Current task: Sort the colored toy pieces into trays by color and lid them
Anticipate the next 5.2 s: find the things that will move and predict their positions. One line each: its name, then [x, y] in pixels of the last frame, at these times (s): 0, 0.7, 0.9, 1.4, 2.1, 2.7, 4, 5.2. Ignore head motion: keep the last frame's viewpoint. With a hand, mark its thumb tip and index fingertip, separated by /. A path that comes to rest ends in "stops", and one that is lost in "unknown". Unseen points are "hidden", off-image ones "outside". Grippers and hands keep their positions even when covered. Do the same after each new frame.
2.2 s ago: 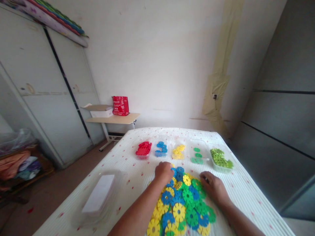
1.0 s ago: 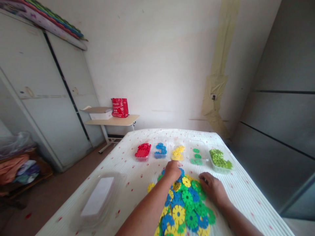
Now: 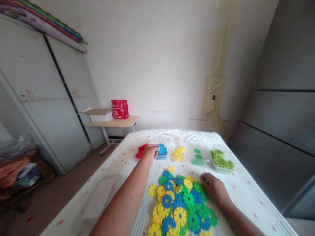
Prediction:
yellow flower-shaped disc: hidden hidden hidden [198, 185] [202, 186] [201, 186] [202, 192] [203, 185]
right hand: [202, 180]/[201, 182] [203, 180]/[201, 182] [200, 179]/[197, 179] [207, 192]/[203, 189] [205, 190]/[203, 187] [204, 193]/[202, 189] [205, 198]/[203, 194] [207, 185]/[202, 185]

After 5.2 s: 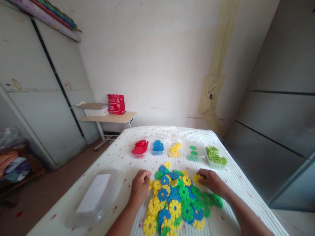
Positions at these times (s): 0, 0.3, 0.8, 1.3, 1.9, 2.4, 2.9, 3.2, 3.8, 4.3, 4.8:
yellow flower-shaped disc: [197, 179] [190, 179] [188, 180] [187, 161] hidden hidden hidden hidden hidden hidden hidden
green flower-shaped disc: [158, 175] [158, 175] [158, 175] [158, 175] [158, 175] [158, 174] [159, 174] [157, 174] [184, 191] [182, 192] [181, 193]
left hand: [147, 177]/[151, 176] [147, 177]/[151, 176] [147, 178]/[151, 176] [147, 178]/[151, 177] [146, 178]/[151, 176] [156, 176]/[156, 173] [158, 177]/[156, 175] [155, 175]/[154, 176] [183, 192]/[191, 191] [182, 195]/[186, 188] [178, 194]/[181, 192]
right hand: [201, 180]/[197, 179] [192, 179]/[188, 177] [191, 183]/[189, 179] [187, 162]/[187, 161] [197, 167]/[196, 168] [210, 176]/[208, 177] [210, 177]/[208, 178] [210, 178]/[208, 178] [211, 177]/[208, 178] [211, 177]/[208, 178] [207, 179]/[204, 179]

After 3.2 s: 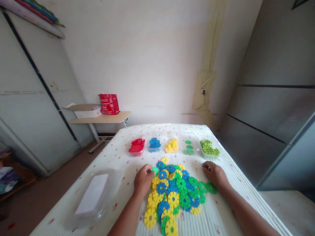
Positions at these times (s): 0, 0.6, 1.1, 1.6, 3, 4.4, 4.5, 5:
green flower-shaped disc: [155, 170] [180, 182] [179, 184] [178, 185] [184, 176] hidden hidden hidden
left hand: [153, 171]/[152, 172] [180, 183]/[187, 182] [179, 186]/[183, 180] [175, 186]/[178, 184] [163, 174]/[165, 175] [144, 179]/[147, 174] [144, 177]/[147, 173] [161, 176]/[159, 171]
right hand: [205, 168]/[203, 169] [205, 168]/[203, 169] [205, 168]/[203, 169] [202, 170]/[199, 170] [188, 177]/[189, 178] [199, 167]/[199, 170] stops

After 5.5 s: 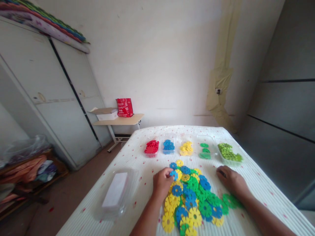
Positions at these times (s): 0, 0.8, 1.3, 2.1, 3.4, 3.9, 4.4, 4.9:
blue flower-shaped disc: [174, 174] [173, 165] [172, 166] hidden hidden hidden hidden hidden
left hand: [172, 177]/[174, 172] [171, 167]/[172, 163] [171, 167]/[170, 165] [164, 163]/[165, 161] [161, 172]/[163, 170] stops
right hand: [218, 172]/[218, 175] [219, 172]/[218, 175] [218, 172]/[218, 175] [219, 172]/[218, 175] [220, 172]/[218, 175] [201, 171]/[195, 167] [206, 172]/[203, 169] [202, 180]/[195, 174]

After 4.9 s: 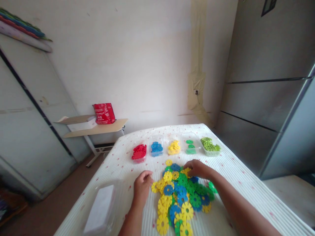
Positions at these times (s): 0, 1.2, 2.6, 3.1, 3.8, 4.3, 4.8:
yellow flower-shaped disc: [186, 171] [188, 171] [188, 164] hidden hidden hidden hidden
left hand: [152, 176]/[152, 174] [152, 175]/[152, 174] [152, 176]/[153, 174] [151, 176]/[152, 174] [152, 176]/[152, 174] [152, 176]/[152, 174] [169, 200]/[171, 190]
right hand: [191, 175]/[183, 170] [191, 177]/[186, 172] [187, 167]/[189, 165] [181, 143]/[179, 138] [200, 172]/[197, 171] [200, 175]/[197, 172] [200, 172]/[198, 172]

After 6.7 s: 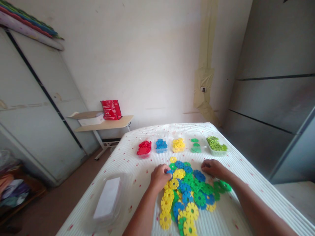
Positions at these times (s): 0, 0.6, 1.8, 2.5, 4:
blue flower-shaped disc: [170, 172] [168, 173] [168, 174] [158, 140] hidden
left hand: [169, 175]/[170, 171] [169, 176]/[171, 172] [168, 177]/[168, 174] [160, 142]/[156, 139] [151, 174]/[154, 172]
right hand: [205, 170]/[203, 171] [205, 169]/[204, 171] [205, 170]/[203, 171] [205, 170]/[203, 171] [177, 156]/[175, 156]

